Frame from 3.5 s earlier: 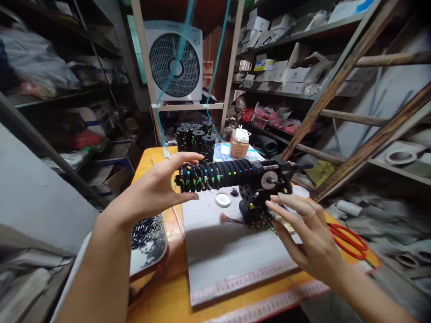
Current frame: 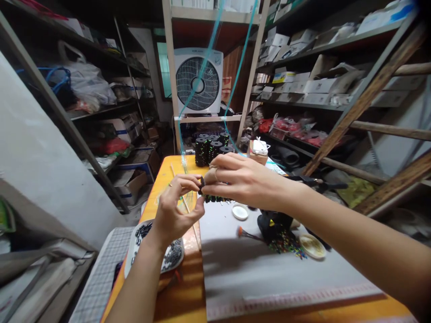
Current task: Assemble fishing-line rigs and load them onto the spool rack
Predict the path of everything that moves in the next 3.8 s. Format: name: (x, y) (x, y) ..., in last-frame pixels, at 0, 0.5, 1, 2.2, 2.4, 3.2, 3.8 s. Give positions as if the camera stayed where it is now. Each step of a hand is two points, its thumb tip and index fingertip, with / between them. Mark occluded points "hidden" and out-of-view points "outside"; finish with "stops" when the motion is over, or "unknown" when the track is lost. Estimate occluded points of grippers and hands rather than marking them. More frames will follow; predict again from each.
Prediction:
left hand: (202, 198)/(200, 193) (208, 203)/(209, 177) (210, 205)/(210, 185) (207, 205)/(209, 183) (209, 198)/(206, 176) (210, 197)/(206, 176) (211, 201)/(204, 174)
right hand: (211, 192)/(204, 192) (225, 188)/(218, 188) (235, 275)/(228, 279) (260, 246)/(252, 247) (251, 210)/(246, 211) (208, 179)/(205, 184) (211, 182)/(208, 189)

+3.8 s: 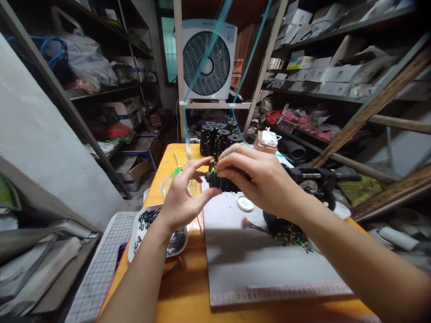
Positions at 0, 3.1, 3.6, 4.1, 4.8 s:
wooden stick strung with green loops: (178, 171) (178, 171) (178, 171) (184, 174) (191, 180)
left hand: (220, 189)/(214, 160) outside outside outside/(228, 322) unknown

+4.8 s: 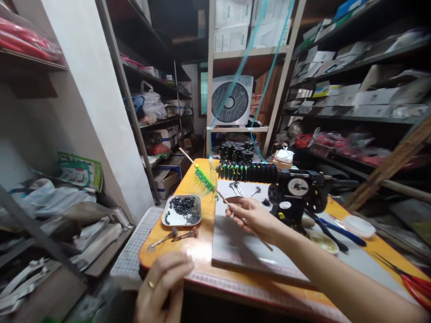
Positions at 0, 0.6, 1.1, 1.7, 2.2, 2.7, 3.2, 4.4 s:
wooden stick strung with green loops: (210, 184) (221, 194) (225, 189) (228, 189) (226, 189) (219, 190) (207, 190) (188, 163)
small bunch of green cord loops: hidden hidden hidden hidden hidden (257, 210) (252, 213) (255, 228)
right hand: (225, 204)/(223, 207) (262, 219)/(246, 210) (254, 210)/(257, 215) (255, 211)/(255, 217) (257, 216)/(250, 215) (253, 213)/(248, 203) (244, 214)/(243, 214) (268, 236)/(258, 236)

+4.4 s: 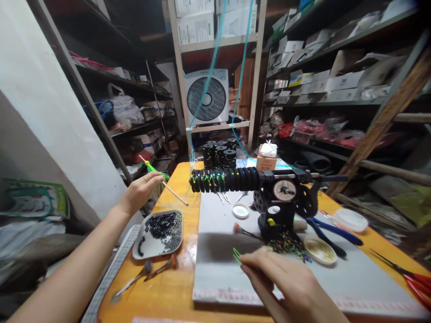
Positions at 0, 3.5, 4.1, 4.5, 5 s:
wooden stick strung with green loops: (158, 177) (176, 186) stops
small bunch of green cord loops: (238, 257) (222, 259) (241, 225) (252, 216) (235, 216)
left hand: (159, 183)/(164, 180) (231, 263)/(240, 253) (235, 216)/(245, 208) (242, 202)/(257, 194) (230, 203)/(244, 200)
right hand: (255, 267)/(242, 268) (272, 190)/(256, 167) (261, 222)/(255, 223) (260, 210)/(257, 215) (263, 185)/(261, 186)

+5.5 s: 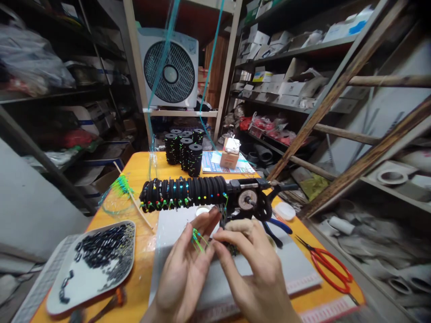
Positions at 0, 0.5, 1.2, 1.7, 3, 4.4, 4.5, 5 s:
small bunch of green cord loops: (198, 239) (199, 241) (192, 239) (195, 239) (188, 237) (181, 237) (181, 238) (176, 241)
green cord loop with bead: hidden (207, 221) (220, 202) stops
green cord loop with bead: hidden hidden hidden hidden hidden (187, 237) (185, 237) (203, 202)
left hand: (191, 225)/(204, 216) (196, 227)/(205, 212) (188, 225)/(201, 212) (191, 227)/(206, 211) (180, 225)/(196, 210) (174, 226)/(192, 211) (173, 225)/(189, 209) (174, 229)/(185, 214)
right hand: (225, 244)/(217, 241) (219, 230)/(216, 235) (226, 236)/(219, 232) (212, 238)/(205, 245) (203, 241)/(194, 245) (198, 245)/(191, 254) (199, 245)/(191, 252) (217, 218)/(213, 224)

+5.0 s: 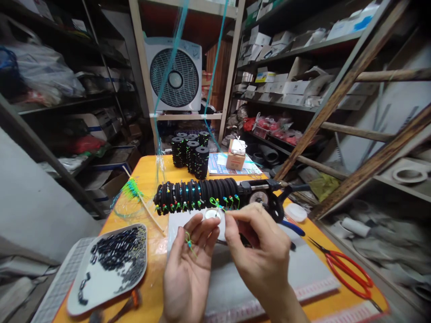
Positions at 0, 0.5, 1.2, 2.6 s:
left hand: (186, 231)/(199, 216) (183, 231)/(197, 219) (188, 232)/(188, 218) (168, 224)/(139, 214)
right hand: (231, 219)/(227, 225) (227, 252)/(220, 246) (218, 224)/(217, 234) (253, 246)/(244, 240)

